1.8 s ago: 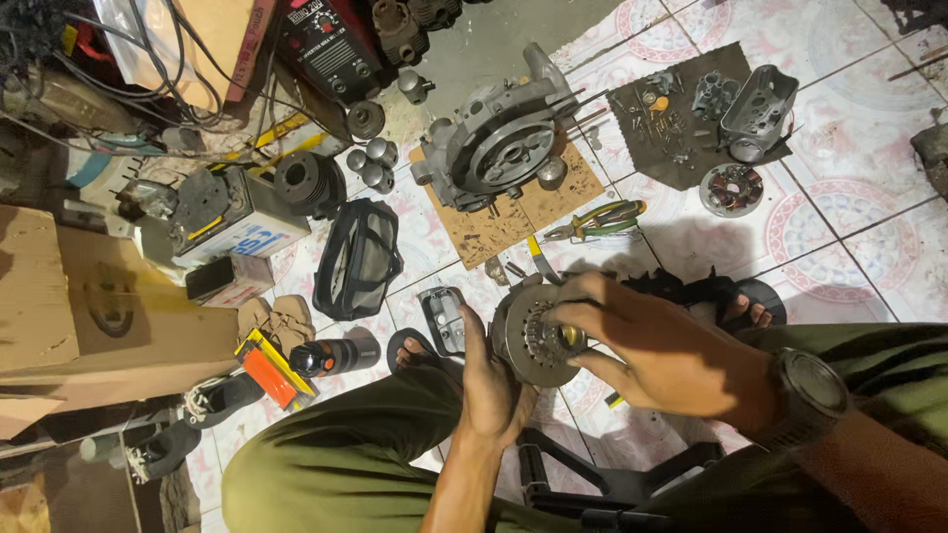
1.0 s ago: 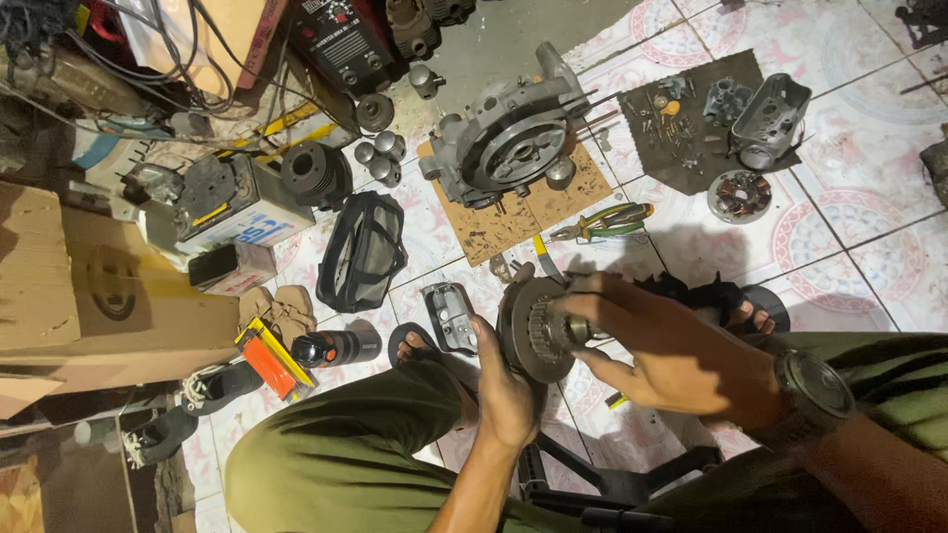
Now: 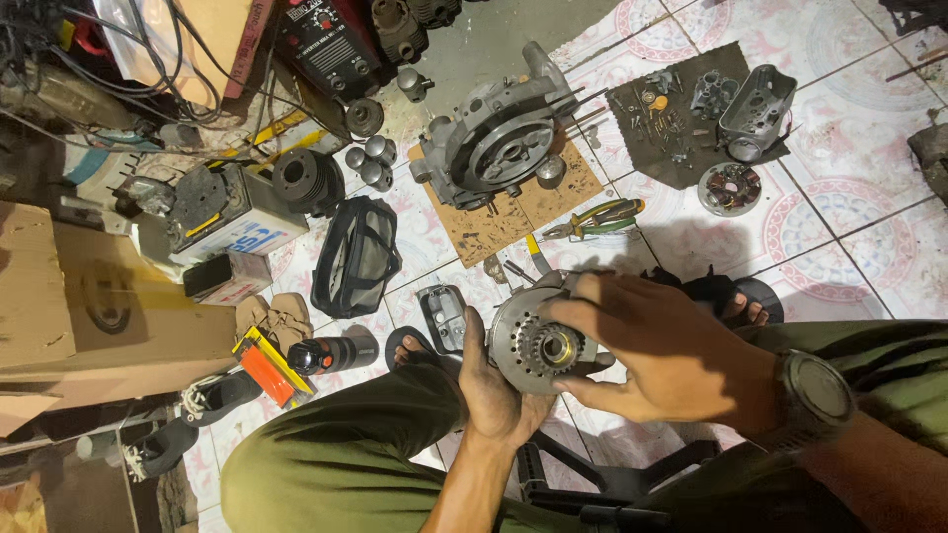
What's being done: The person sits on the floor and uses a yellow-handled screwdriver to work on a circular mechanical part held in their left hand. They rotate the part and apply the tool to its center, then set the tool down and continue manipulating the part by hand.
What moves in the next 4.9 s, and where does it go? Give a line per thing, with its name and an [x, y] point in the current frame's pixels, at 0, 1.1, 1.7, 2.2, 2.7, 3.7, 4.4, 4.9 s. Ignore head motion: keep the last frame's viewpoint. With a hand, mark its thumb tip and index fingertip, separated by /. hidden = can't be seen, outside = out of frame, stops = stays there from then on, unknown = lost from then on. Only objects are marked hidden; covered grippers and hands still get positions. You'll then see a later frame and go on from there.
round metal hub plate with holes: hidden [506, 333] [542, 330] [538, 340] [535, 346] [540, 337] [490, 340] hidden
metal disc with toothed center gear: [539, 342] [537, 331] hidden hidden hidden [505, 319] [520, 333] [520, 346]
left hand: [470, 316]/[553, 295] [485, 334]/[525, 291] [603, 391]/[456, 290] [601, 400]/[472, 296] [555, 345]/[504, 301] [473, 327]/[483, 286] [457, 323]/[515, 278] [478, 343]/[530, 284]
right hand: [559, 394]/[549, 316] [574, 363]/[552, 305] [578, 346]/[538, 297] [579, 359]/[533, 336] [561, 348]/[519, 319] [564, 339]/[530, 321] [554, 360]/[538, 305] [557, 384]/[525, 322]

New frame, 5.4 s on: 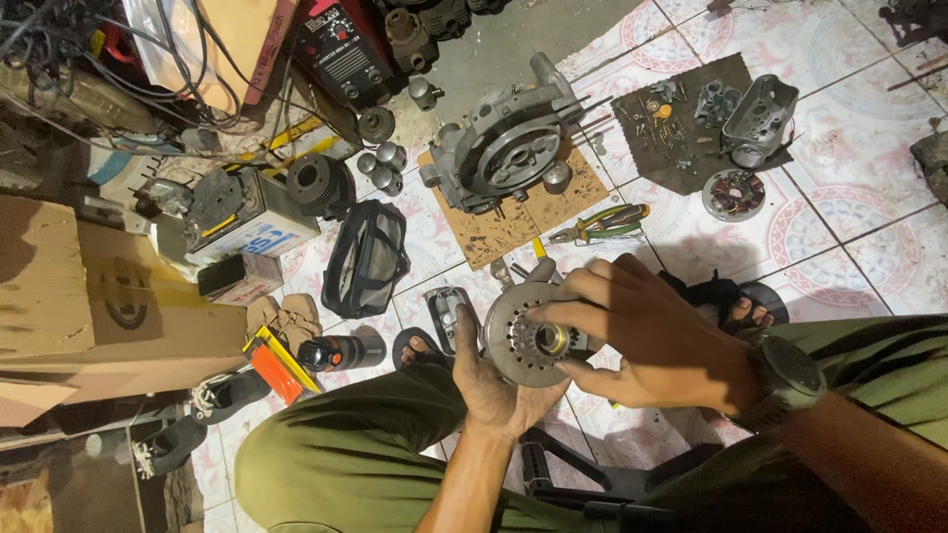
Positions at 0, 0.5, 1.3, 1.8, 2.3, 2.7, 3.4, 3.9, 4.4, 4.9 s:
metal disc with toothed center gear: [535, 335] [542, 336] [536, 339] [538, 337] [549, 331] [553, 335] [545, 336] [467, 340] [539, 295] [532, 297]
left hand: [460, 311]/[551, 275] [462, 309]/[557, 275] [463, 313]/[555, 278] [465, 316]/[553, 277] [470, 313]/[553, 277] [474, 309]/[561, 275] [474, 312]/[556, 274] [470, 314]/[533, 268] [409, 321]/[509, 270] [409, 318]/[505, 265]
right hand: [559, 372]/[537, 322] [549, 383]/[549, 318] [544, 390]/[551, 323] [545, 390]/[554, 321] [550, 385]/[550, 318] [550, 386]/[549, 321] [548, 381]/[550, 320] [567, 368]/[564, 298] [660, 263]/[643, 233] [638, 269]/[622, 243]

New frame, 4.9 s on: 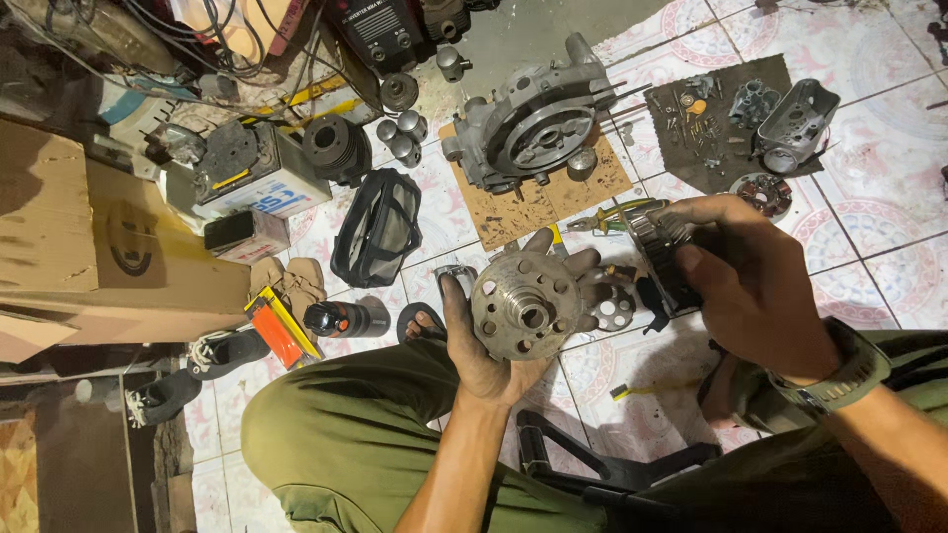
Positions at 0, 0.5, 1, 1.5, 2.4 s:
round metal hub plate with holes: [526, 306] [498, 285] [492, 268] [548, 266] [556, 269]
metal disc with toothed center gear: [656, 255] [651, 209] [661, 269] [676, 284] [679, 284]
left hand: [444, 286]/[546, 241] [421, 276]/[506, 225] [431, 258]/[472, 220] [501, 247]/[538, 233] [503, 238]/[552, 238]
right hand: [687, 258]/[672, 230] [653, 214]/[662, 213] [673, 284]/[687, 289] [674, 288]/[684, 298] [639, 396]/[643, 395]

